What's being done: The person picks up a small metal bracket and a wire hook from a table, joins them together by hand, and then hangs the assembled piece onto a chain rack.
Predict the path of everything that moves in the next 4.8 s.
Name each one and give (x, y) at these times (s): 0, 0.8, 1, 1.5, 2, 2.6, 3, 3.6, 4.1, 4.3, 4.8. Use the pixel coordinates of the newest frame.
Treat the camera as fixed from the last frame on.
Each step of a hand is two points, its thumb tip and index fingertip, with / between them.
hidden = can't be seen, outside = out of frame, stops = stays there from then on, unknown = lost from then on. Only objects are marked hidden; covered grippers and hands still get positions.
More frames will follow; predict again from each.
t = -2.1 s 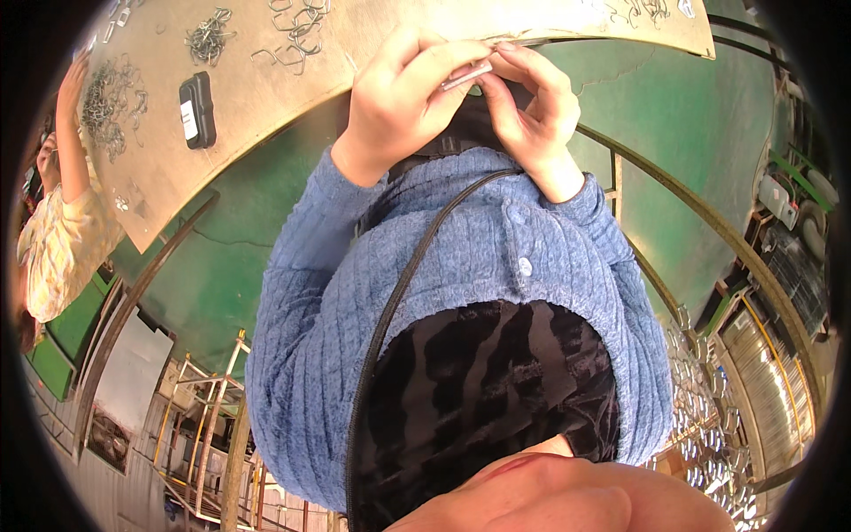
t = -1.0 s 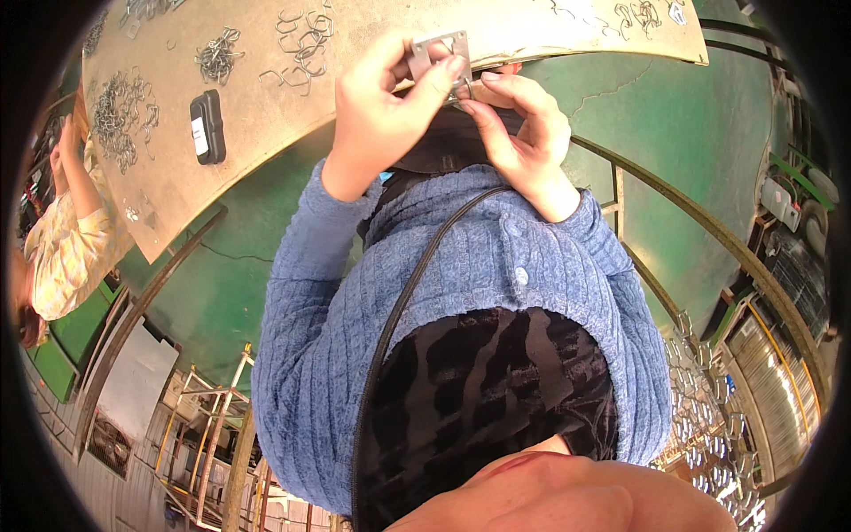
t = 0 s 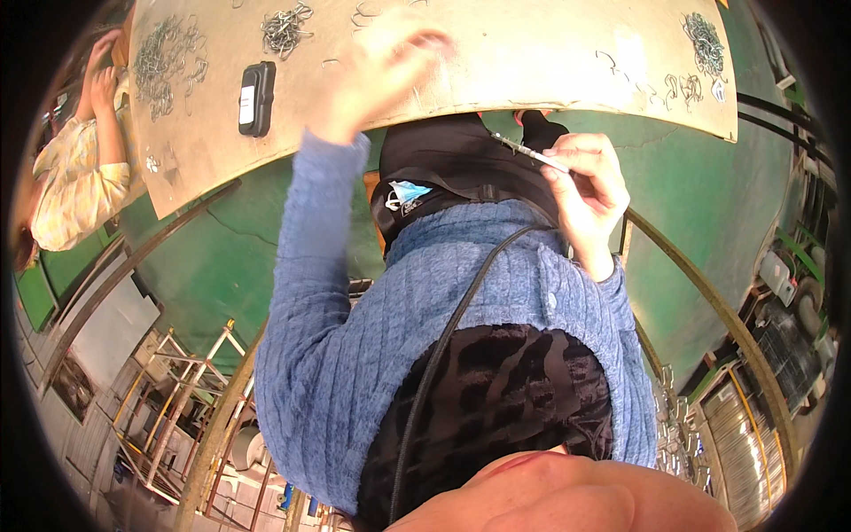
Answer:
chain of metal brackets and hooks: hidden (555, 134) (558, 140) (516, 127) (536, 134) (535, 131) (540, 127) (532, 126) (519, 132) (523, 134) (526, 139)
rectangular metal bracket: (535, 154) (586, 126) (581, 125) (569, 140) (551, 138) (551, 134) (553, 128) (547, 128) (534, 133) (537, 135) (542, 139)
rectangular metal bracket: hidden hidden hidden hidden hidden outside outside outside (515, 86) (513, 86) (524, 93)
S-shaped wire hook: hidden (525, 78) (558, 108) (567, 125) (541, 120) (530, 119) (536, 115) (526, 116) (512, 125) (517, 126) (523, 128)
left hand: (438, 61)/(439, 42) (500, 70)/(502, 59) (539, 106)/(531, 74) (553, 138)/(546, 121) outside outside (485, 12)/outside outside (506, 80)/(526, 67) (501, 81)/(526, 69) (511, 92)/(531, 83)
right hand: (536, 168)/(549, 157) (578, 135)/(588, 123) (569, 136)/(577, 120) (553, 141)/(563, 126) (543, 140)/(549, 128) (545, 138)/(549, 128) (550, 135)/(555, 123) (540, 136)/(545, 125) (528, 139)/(533, 129) (531, 140)/(536, 129) (535, 143)/(538, 130)

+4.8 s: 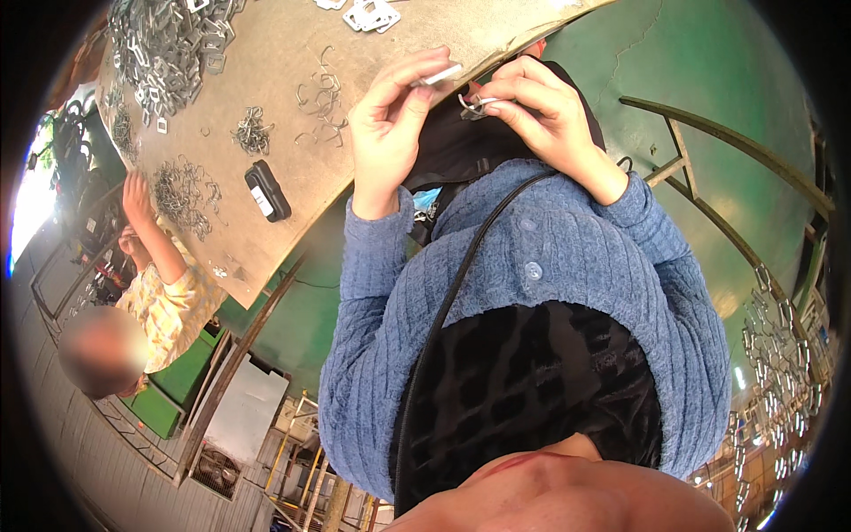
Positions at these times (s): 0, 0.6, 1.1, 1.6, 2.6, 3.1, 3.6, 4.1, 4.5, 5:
chain of metal brackets and hooks: (475, 110) (475, 112) (478, 113) (443, 108) hidden hidden hidden hidden hidden (436, 98)
rectangular metal bracket: (437, 76) (435, 90) (429, 93) (463, 135) (439, 115) (438, 117) (444, 84) (451, 79) (443, 80) (451, 91)
S-shaped wire hook: hidden hidden hidden hidden (394, 83) (389, 80) (478, 47) (456, 53) (453, 48) (474, 69)
left hand: (425, 84)/(438, 62) (433, 92)/(396, 63) (425, 93)/(390, 70) (451, 136)/(443, 131) (439, 122)/(430, 111) (432, 128)/(425, 118) (446, 95)/(435, 86) (456, 91)/(438, 79) (454, 86)/(433, 82) (377, 40)/(367, 24)
right hand: (486, 108)/(480, 95) (486, 109)/(479, 95) (490, 106)/(483, 95) (470, 82)/(453, 59) (394, 67)/(390, 50) (403, 82)/(401, 75) (483, 22)/(466, 16) (460, 79)/(462, 64) (455, 79)/(461, 68) (466, 93)/(476, 82)

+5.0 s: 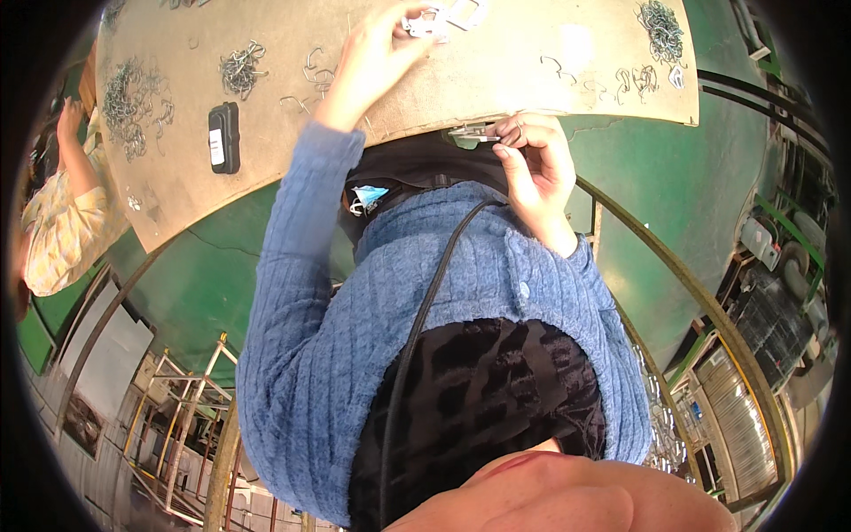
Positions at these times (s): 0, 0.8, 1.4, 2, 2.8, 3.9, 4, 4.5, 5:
chain of metal brackets and hooks: (465, 136) (463, 138) (465, 142) hidden hidden (481, 145) (480, 149) (600, 169) (705, 322)
rectangular metal bracket: (423, 24) (439, 98) (459, 113) (462, 162) (470, 152) (489, 169) (498, 176) (694, 246) hidden
S-shaped wire hook: (512, 130) (496, 133) (482, 138) hidden hidden hidden hidden hidden hidden
S-shaped wire hook: hidden hidden hidden hidden (436, 49) (510, 161) (532, 170) (735, 287) hidden
left hand: (431, 45)/(429, 24) (441, 97)/(443, 69) (453, 101)/(457, 79) (469, 169)/(477, 155) (459, 167)/(446, 150) (461, 159)/(468, 119) (436, 97)/(440, 76) (451, 73)/(453, 66) (439, 71)/(442, 65)
right hand: (491, 145)/(509, 143) (481, 149)/(494, 145) (473, 154)/(484, 148) (478, 151)/(485, 132) (438, 54)/(443, 46) (492, 174)/(510, 169) (510, 184)/(530, 178) (725, 289)/(730, 278) (733, 463)/(741, 460)

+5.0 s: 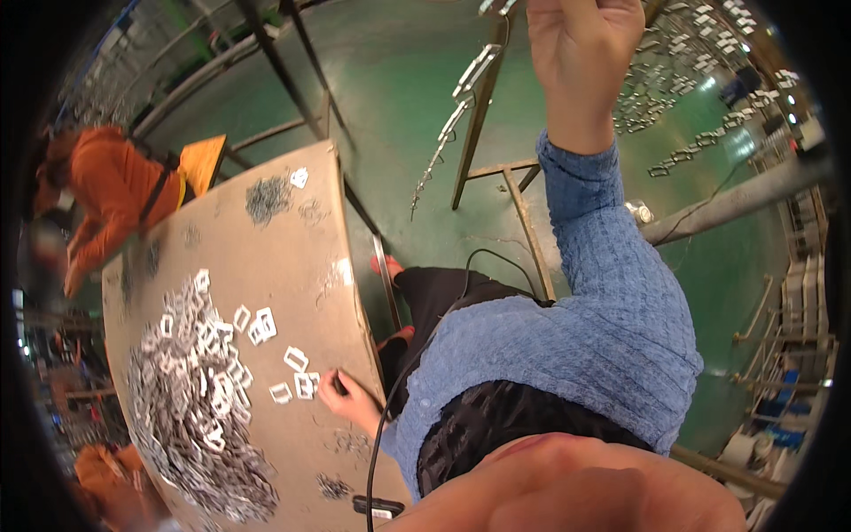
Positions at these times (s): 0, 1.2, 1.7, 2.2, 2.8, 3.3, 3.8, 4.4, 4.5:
chain of metal brackets and hooks: (459, 106) hidden hidden (680, 160) hidden hidden hidden hidden hidden
metal bracket with wire hook: hidden hidden hidden hidden hidden (611, 180) (455, 198) (374, 355) (374, 356)
rectangular metal bracket: (306, 386) (306, 386) (306, 386) (306, 386) (306, 386) (306, 386) (302, 387) (364, 378) (364, 378)
left hand: (339, 374)/(335, 372) (332, 377)/(327, 375) (329, 379)/(324, 376) (331, 379)/(326, 376) (335, 378)/(329, 376) (338, 374)/(333, 374) (309, 384)/(293, 392) (365, 369)/(357, 368) (365, 369)/(356, 368)

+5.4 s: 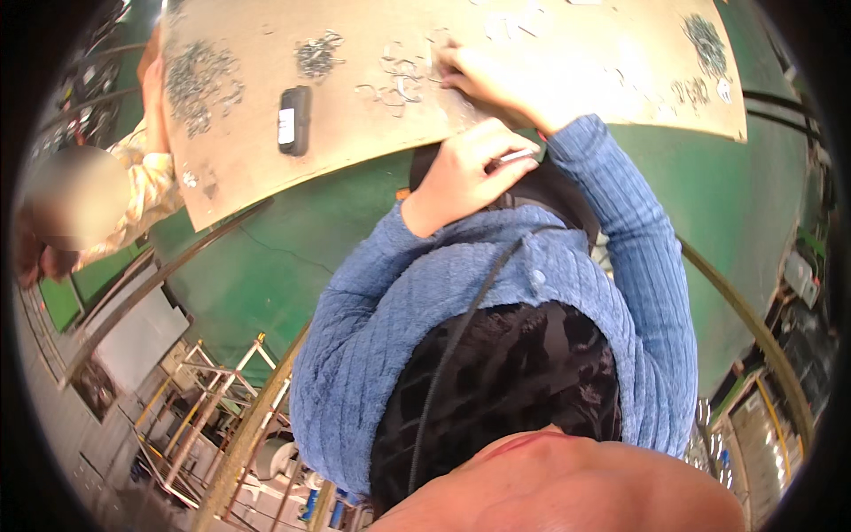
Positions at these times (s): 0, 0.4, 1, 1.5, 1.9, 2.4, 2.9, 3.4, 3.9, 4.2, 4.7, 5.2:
rectangular metal bracket: (516, 157) (535, 150) (548, 129) (559, 137) (569, 148) (553, 152) (527, 154) hidden hidden hidden hidden hidden
rectangular metal bracket: hidden hidden (520, 40) (520, 40) (511, 36) (477, 46) (522, 131) (543, 155) (571, 151) (578, 139) (594, 132) (579, 133)
S-shaped wire hook: (437, 73) (504, 60) (564, 110) (579, 124) (589, 140) (570, 138) (539, 143) hidden hidden hidden hidden hidden
S-shaped wire hook: hidden hidden hidden hidden hidden hidden hidden hidden (400, 78) (424, 42) (545, 105) (542, 105)
left hand: (527, 165)/(531, 147) (539, 162)/(547, 146) (557, 144)/(550, 137) (557, 153)/(556, 140) (513, 42)/(506, 18) (462, 41)/(466, 30) (509, 104)/(521, 99) (560, 160)/(577, 150) (402, 88)/(390, 89) (421, 58)/(413, 53) (539, 102)/(539, 105) (549, 114)/(541, 108)
right hand: (448, 74)/(452, 64) (514, 65)/(512, 57) (558, 135)/(562, 123) (567, 136)/(574, 130) (574, 151)/(587, 149) (564, 151)/(575, 150) (536, 156)/(542, 149) (540, 170)/(550, 140) (561, 155)/(565, 147) (562, 144)/(566, 135) (567, 137)/(571, 126) (550, 142)/(556, 135)

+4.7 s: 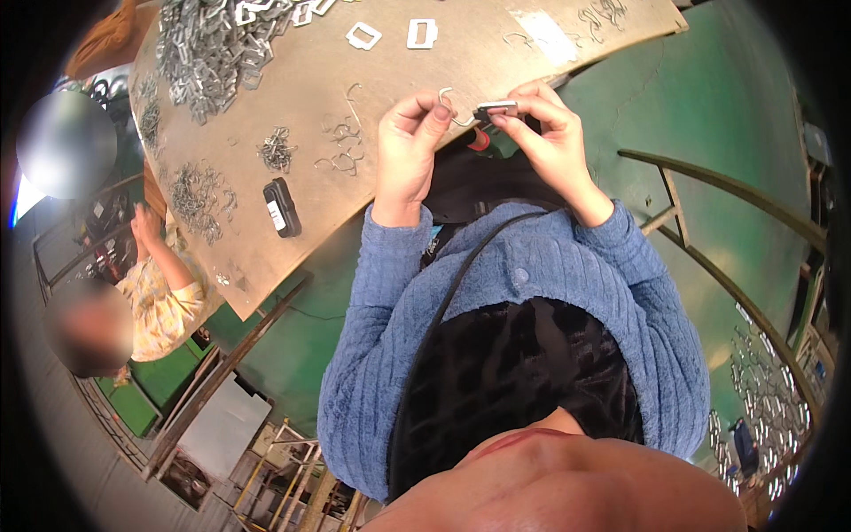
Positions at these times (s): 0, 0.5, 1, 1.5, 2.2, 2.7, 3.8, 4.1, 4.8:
rectangular metal bracket: (497, 106) (481, 116) (478, 148) (469, 149) (464, 156) hidden hidden hidden hidden
rectangular metal bracket: (422, 33) (422, 33) (416, 34) (498, 72) (480, 99) (485, 114) (476, 109) (476, 113) (482, 125)
S-shaped wire hook: (452, 106) (445, 108) (469, 142) (471, 133) (475, 131) (455, 135) hidden hidden hidden
S-shaped wire hook: hidden hidden hidden hidden hidden hidden (423, 104) (430, 107) (468, 113)
left hand: (444, 107)/(449, 109) (454, 114)/(447, 111) (486, 154)/(470, 149) (482, 145)/(474, 139) (480, 148)/(474, 137) (462, 144)/(447, 131) (427, 118)/(400, 107) (445, 119)/(420, 118) (371, 32)/(356, 21)
right hand: (498, 122)/(495, 110) (481, 136)/(485, 125) (427, 33)/outside (494, 57)/(481, 53) (480, 100)/(469, 79) (479, 124)/(469, 111) (475, 122)/(462, 108) (462, 128)/(459, 114) (472, 134)/(472, 122)

